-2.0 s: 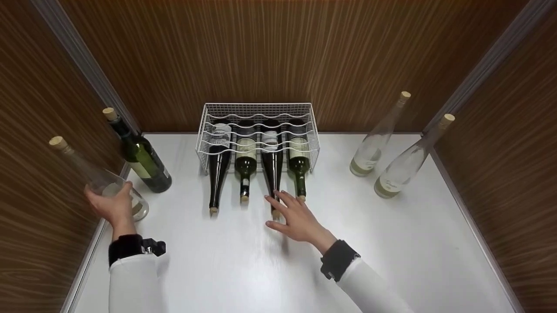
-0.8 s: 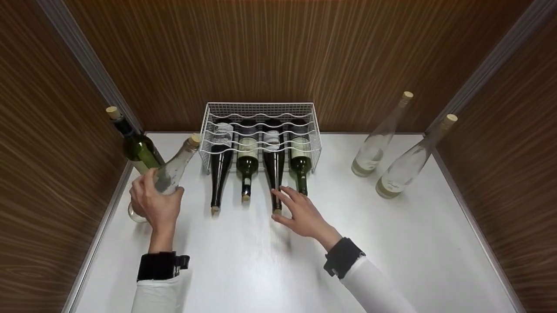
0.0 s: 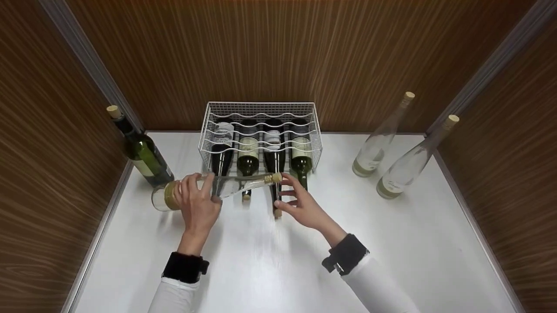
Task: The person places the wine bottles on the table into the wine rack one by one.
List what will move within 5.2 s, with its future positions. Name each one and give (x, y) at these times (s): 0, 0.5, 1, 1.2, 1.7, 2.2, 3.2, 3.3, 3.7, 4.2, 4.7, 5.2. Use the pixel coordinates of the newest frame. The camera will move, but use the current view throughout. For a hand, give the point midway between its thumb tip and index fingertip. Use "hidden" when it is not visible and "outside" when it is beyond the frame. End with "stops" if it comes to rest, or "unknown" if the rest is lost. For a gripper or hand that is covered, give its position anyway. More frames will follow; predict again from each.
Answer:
clear glass wine bottle: (209, 189) (217, 195) (223, 195) (224, 195) (227, 194) (229, 193) (247, 172) (249, 168) (264, 157) (279, 153) (298, 147) (307, 145)
left hand: (216, 183) (227, 188) (233, 190) (235, 191) (241, 190) (243, 189) (253, 185) (255, 185) (262, 190) (268, 188) (273, 190) (281, 189)
right hand: (283, 185) (280, 188) (272, 199) (271, 201) (272, 211) (275, 209) (282, 203) (283, 201) (290, 196) (299, 194) (309, 187) (313, 181)

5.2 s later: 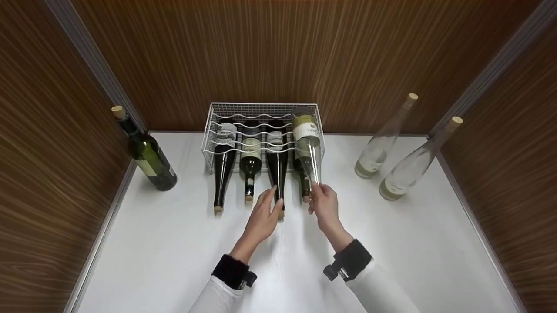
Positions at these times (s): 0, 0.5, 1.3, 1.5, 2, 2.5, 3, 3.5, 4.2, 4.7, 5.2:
left hand: (283, 190) (290, 188) (289, 186) (290, 187) (290, 188) (291, 190) (292, 194) (289, 198) (296, 199) (307, 199) (316, 198)
right hand: (316, 182) (317, 174) (315, 165) (315, 166) (313, 166) (312, 167) (328, 170) (356, 175) (404, 180) (419, 170) (417, 162)

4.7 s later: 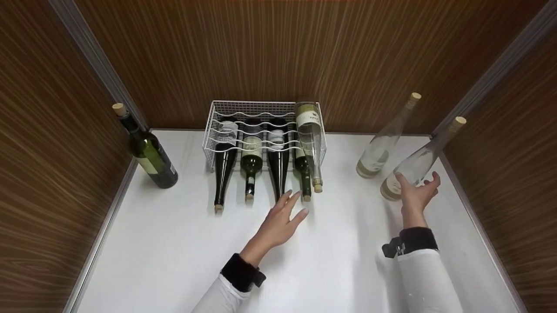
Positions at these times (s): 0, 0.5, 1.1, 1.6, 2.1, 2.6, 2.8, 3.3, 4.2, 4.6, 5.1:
clear glass wine bottle: (413, 167) (413, 167) (414, 167) (414, 168) (414, 166) (413, 164) (404, 162) (380, 166) (360, 180) (358, 180) (356, 176)
left hand: (308, 198) (317, 197) (324, 197) (323, 197) (317, 195) (313, 194) (310, 193) (303, 177) (311, 173) (314, 191) (317, 201)

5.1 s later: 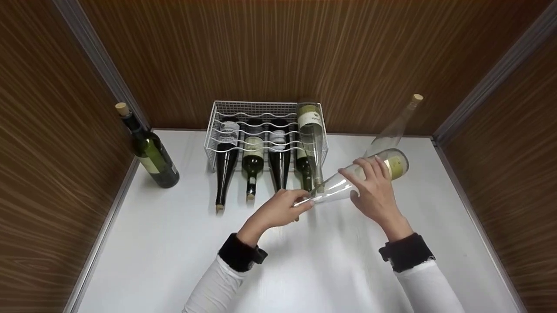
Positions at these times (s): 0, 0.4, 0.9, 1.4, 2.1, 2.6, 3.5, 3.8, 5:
clear glass wine bottle: (357, 177) (351, 171) (340, 165) (322, 156) (294, 147) (281, 141) (282, 141) (282, 140) (281, 136)
left hand: (318, 201) (318, 193) (311, 190) (300, 185) (281, 178) (276, 177) (282, 177) (282, 172) (288, 163)
right hand: (352, 177) (346, 173) (340, 169) (337, 169) (333, 172) (329, 174) (321, 178) stops

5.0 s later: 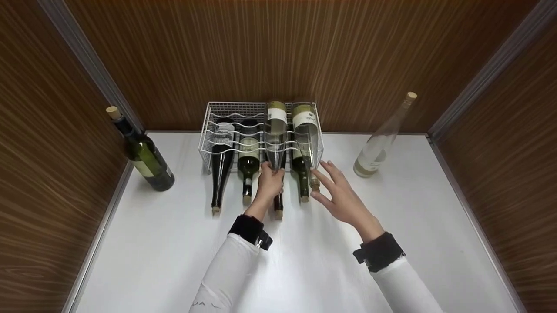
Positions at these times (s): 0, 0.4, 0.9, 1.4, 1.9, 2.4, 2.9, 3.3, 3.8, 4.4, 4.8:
left hand: (284, 164) (285, 164) (285, 165) (286, 167) (286, 168) (280, 166) (274, 174) (272, 177) (276, 182) (290, 189) (301, 192)

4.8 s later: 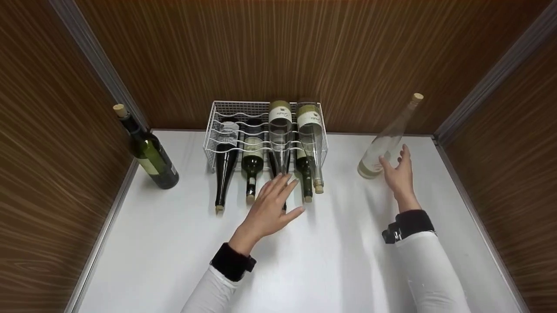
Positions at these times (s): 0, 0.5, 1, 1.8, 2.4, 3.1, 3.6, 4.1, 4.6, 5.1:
clear glass wine bottle: (385, 145) (385, 145) (380, 146) (381, 151) (379, 160) (375, 165) (362, 169) (361, 177) (358, 177) (355, 173)
left hand: (305, 192) (312, 199) stops
right hand: (399, 148) (400, 139) (395, 134) (390, 139) (382, 147) (372, 153) (355, 164) (346, 170) (344, 174) (337, 172)

